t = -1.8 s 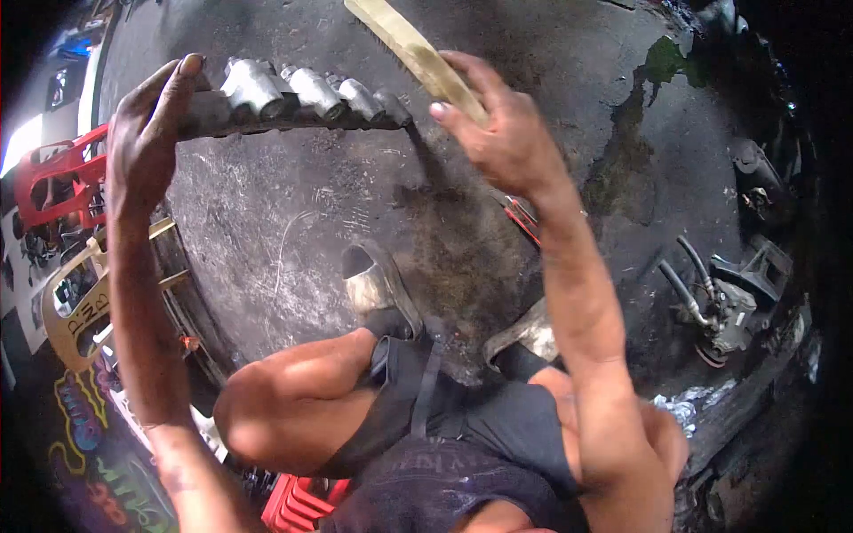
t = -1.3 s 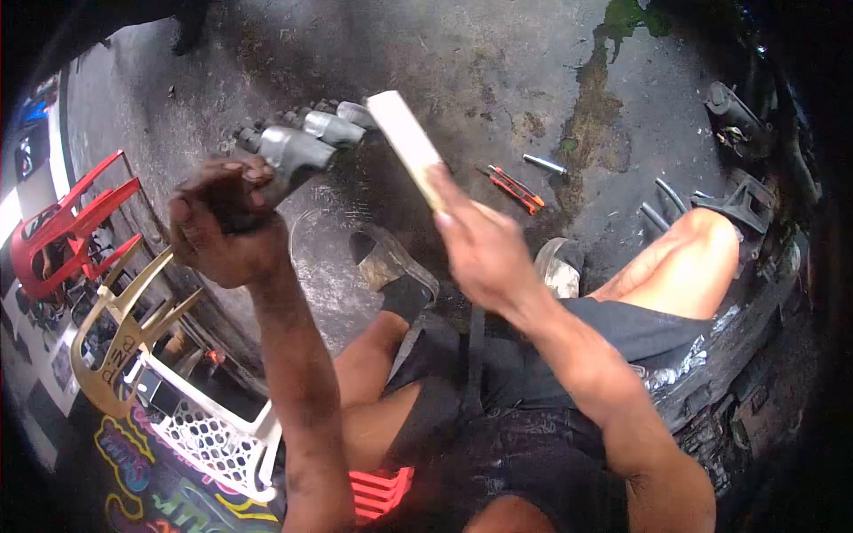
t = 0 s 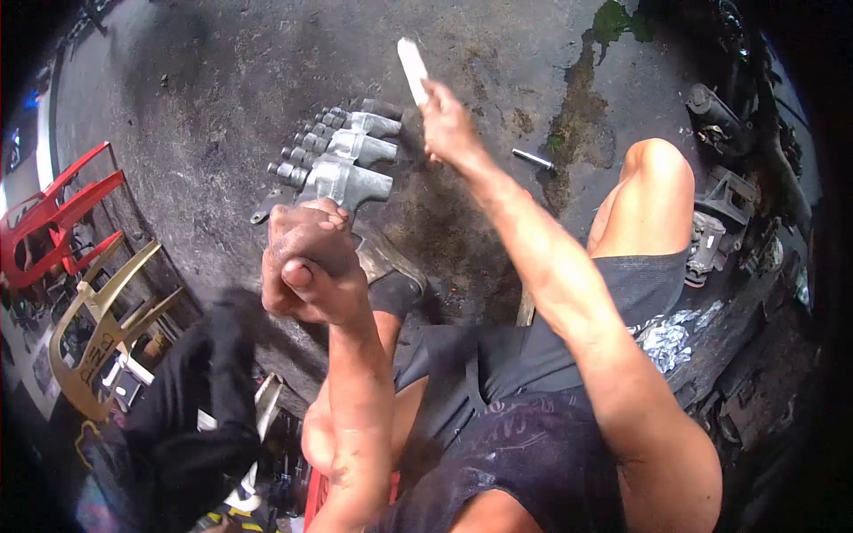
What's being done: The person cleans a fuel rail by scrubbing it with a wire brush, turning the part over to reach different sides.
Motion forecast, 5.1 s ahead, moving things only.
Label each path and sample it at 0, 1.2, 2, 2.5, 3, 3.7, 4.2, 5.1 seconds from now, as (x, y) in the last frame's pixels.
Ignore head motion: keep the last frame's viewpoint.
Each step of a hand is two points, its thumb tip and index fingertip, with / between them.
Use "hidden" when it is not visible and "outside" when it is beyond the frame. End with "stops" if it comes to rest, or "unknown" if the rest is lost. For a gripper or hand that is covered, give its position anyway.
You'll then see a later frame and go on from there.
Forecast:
grey metal fuel rail: (341, 163) (305, 174) (312, 155) (288, 156) (301, 136) (307, 147) (330, 147) (311, 156)
wooden-handled wire brush: (417, 80) (380, 76) (434, 80) (395, 103) (394, 91) (386, 101) (348, 108) (393, 44)
left hand: (291, 281)/(327, 226) (250, 282)/(294, 236) (182, 281)/(227, 228) (153, 238)/(192, 217) (136, 195)/(188, 169) (144, 151)/(200, 130) (146, 165)/(208, 139) (164, 119)/(211, 119)
right hand: (426, 100)/(425, 86) (433, 112)/(411, 87) (466, 115)/(454, 88) (432, 145)/(419, 117) (417, 127)/(401, 98) (415, 129)/(393, 105) (375, 131)/(356, 113) (415, 109)/(403, 93)

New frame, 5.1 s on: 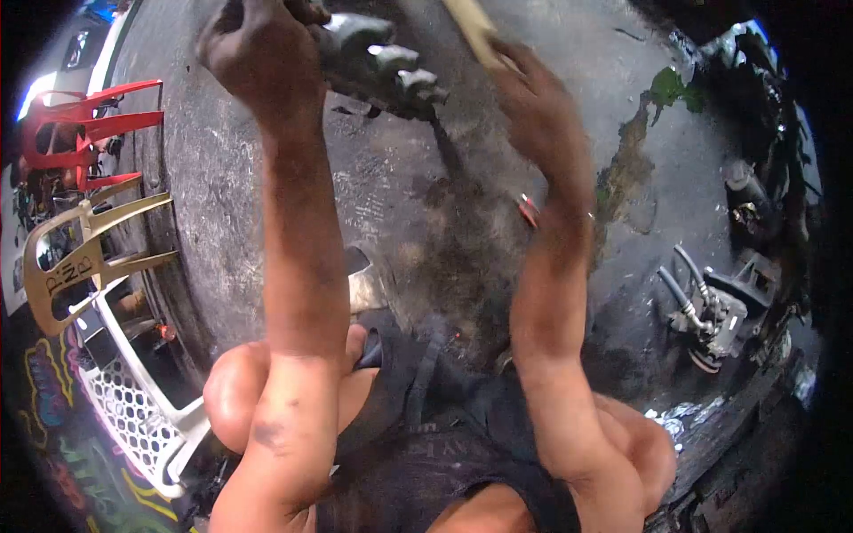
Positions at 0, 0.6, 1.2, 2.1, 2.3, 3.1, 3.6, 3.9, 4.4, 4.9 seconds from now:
grey metal fuel rail: (369, 69) (386, 60) (428, 38) (402, 31) (400, 34) (370, 26) (342, 58) (357, 56) (357, 41) (372, 27)
wooden-handled wire brush: (475, 27) (463, 79) (507, 37) (434, 10) (429, 10) (438, 40) (394, 50) (482, 0) outside outside
right hand: (480, 96)/(471, 80) (489, 104)/(492, 80) (454, 66)/(471, 37) (383, 81)/(433, 33) (369, 86)/(424, 35) (469, 123)/(471, 84) (438, 106)/(440, 66) (520, 56)/(515, 16) (400, 41)/outside outside

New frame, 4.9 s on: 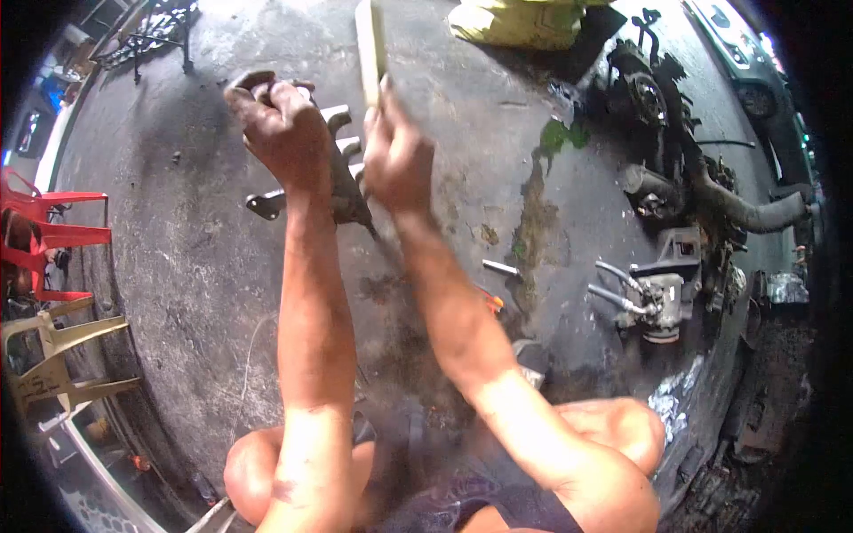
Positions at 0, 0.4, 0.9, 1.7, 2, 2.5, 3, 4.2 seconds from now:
grey metal fuel rail: (340, 167) (362, 168) (334, 186) (333, 215) (355, 191) (390, 194) (381, 190) (289, 267)
wooden-handled wire brush: (371, 56) (455, 148) (428, 182) (399, 189) (420, 182) (460, 196) (458, 197) (402, 212)
left hand: (274, 90)/(273, 79) (330, 67)/(330, 68) (250, 113)/(267, 125) (206, 211)/(227, 219) (218, 165)/(250, 185) (292, 158)/(322, 195) (285, 120)/(305, 163) (183, 309)/(199, 316)
right hand: (374, 115)/(385, 91) (455, 191)/(465, 165) (443, 209)/(438, 195) (411, 213)/(408, 199) (424, 223)/(426, 201) (463, 227)/(466, 210) (465, 230)/(466, 211) (397, 253)/(410, 244)

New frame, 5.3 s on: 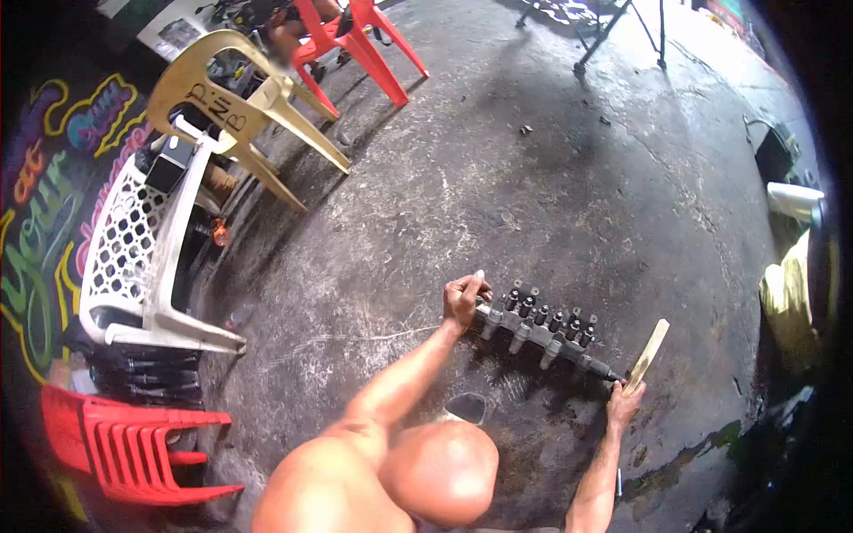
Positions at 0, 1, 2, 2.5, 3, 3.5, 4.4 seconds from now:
grey metal fuel rail: (538, 333) (538, 334) (536, 329) (535, 329) (540, 338) (545, 335) (574, 348)
wooden-handled wire brush: (646, 356) (640, 352) (646, 351) (650, 349) (649, 348) (651, 354) (615, 377)
left hand: (482, 274)/(488, 293) (400, 453)/(397, 447) (406, 451)/(404, 440) (407, 451)/(405, 438) (404, 424)/(404, 407) (475, 321)/(485, 294) (556, 332)/(559, 308)
right hand: (619, 381)/(632, 381) (618, 384)/(631, 380) (619, 371)/(628, 372) (623, 370)/(631, 373) (622, 370)/(629, 366) (621, 372)/(629, 373) (597, 405)/(596, 408)

